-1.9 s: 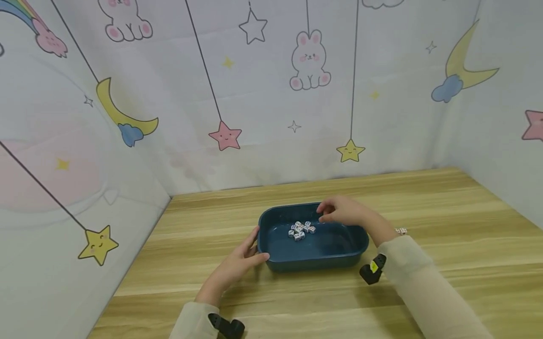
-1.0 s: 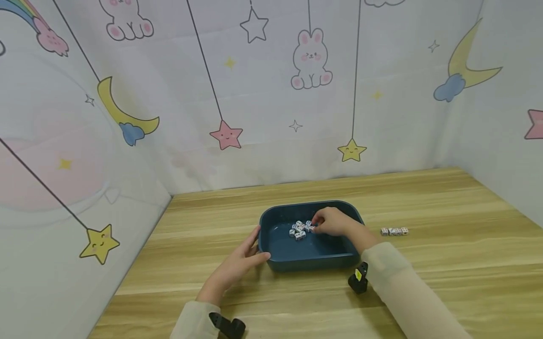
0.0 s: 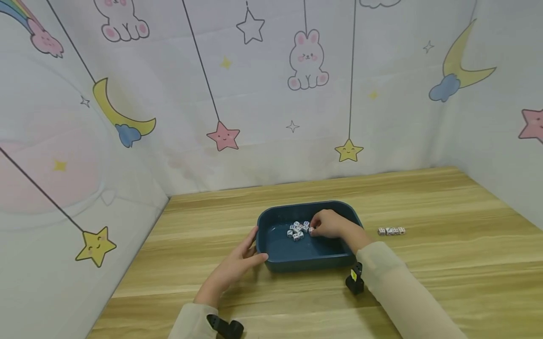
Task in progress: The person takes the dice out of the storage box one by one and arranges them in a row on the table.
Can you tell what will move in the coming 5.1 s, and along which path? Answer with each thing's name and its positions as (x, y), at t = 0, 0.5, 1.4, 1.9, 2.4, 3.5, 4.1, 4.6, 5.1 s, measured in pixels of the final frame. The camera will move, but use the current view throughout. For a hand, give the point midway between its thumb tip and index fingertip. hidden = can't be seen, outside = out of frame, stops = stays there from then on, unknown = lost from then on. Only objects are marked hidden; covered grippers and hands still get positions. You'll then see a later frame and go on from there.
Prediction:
small white die: (311, 229) (324, 217) (391, 207) (406, 220) (409, 224) (407, 229) stops
right hand: (306, 231) (319, 217) (382, 210) (396, 221) (400, 226) (400, 230) (400, 229) (389, 207) (363, 203)

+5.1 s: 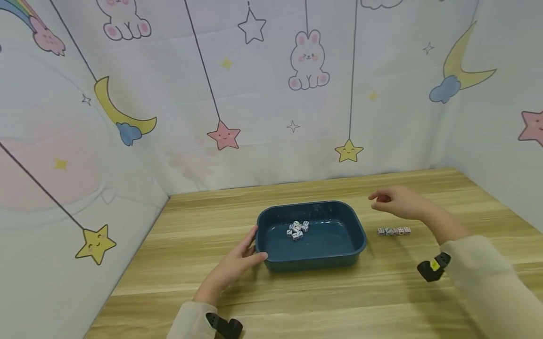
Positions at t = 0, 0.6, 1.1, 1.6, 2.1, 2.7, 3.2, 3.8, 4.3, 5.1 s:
small white die: (300, 234) (300, 234) (300, 234) (300, 234) (300, 234) (300, 234) (301, 235) (302, 232) (336, 211) (403, 208)
right hand: (362, 203) (329, 207) (308, 217) (297, 225) (296, 232) (297, 235) (297, 236) (298, 232) (331, 214) (395, 212)

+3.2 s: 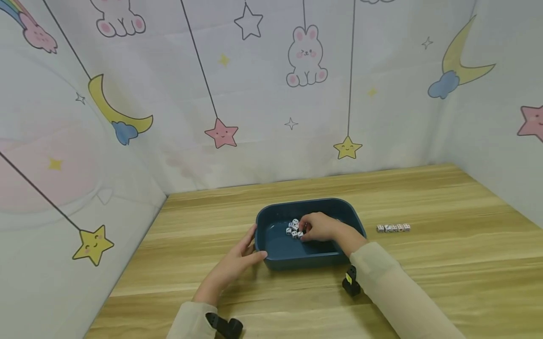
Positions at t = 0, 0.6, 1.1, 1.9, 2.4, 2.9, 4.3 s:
small white die: (300, 234) (301, 230) (336, 209) (403, 205) (414, 216) (414, 223) (413, 225)
right hand: (296, 234) (297, 230) (331, 212) (394, 209) (405, 218) (405, 225) (404, 228)

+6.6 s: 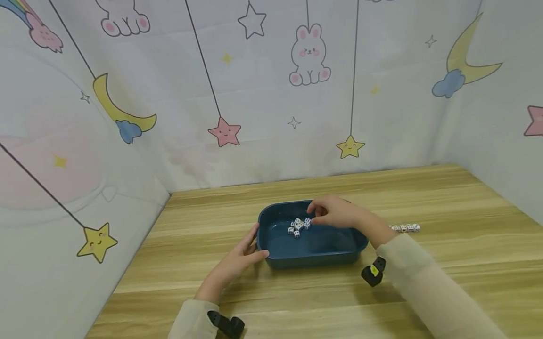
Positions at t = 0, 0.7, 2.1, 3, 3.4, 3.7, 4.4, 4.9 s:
small white die: (296, 233) (296, 233) (296, 233) (298, 236) (299, 231) (305, 223) (366, 204) (405, 210)
right hand: (304, 218) (291, 224) (291, 234) (293, 236) (294, 232) (300, 224) (358, 208) (395, 212)

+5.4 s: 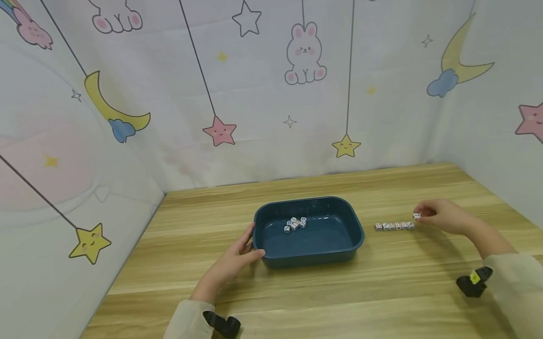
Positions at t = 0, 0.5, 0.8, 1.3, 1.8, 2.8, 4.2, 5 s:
right hand: (406, 217) (410, 223) (409, 224) (408, 225) (406, 209) (336, 197) (295, 222) (297, 225)

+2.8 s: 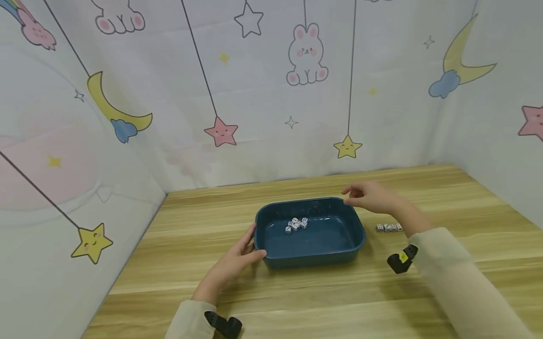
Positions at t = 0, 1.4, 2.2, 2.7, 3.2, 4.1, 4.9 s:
small white die: (303, 224) (303, 224) (305, 225) (306, 228) (307, 227) (368, 201) (422, 214)
right hand: (338, 198) (296, 223) (299, 226) (302, 229) (301, 228) (360, 204) (413, 216)

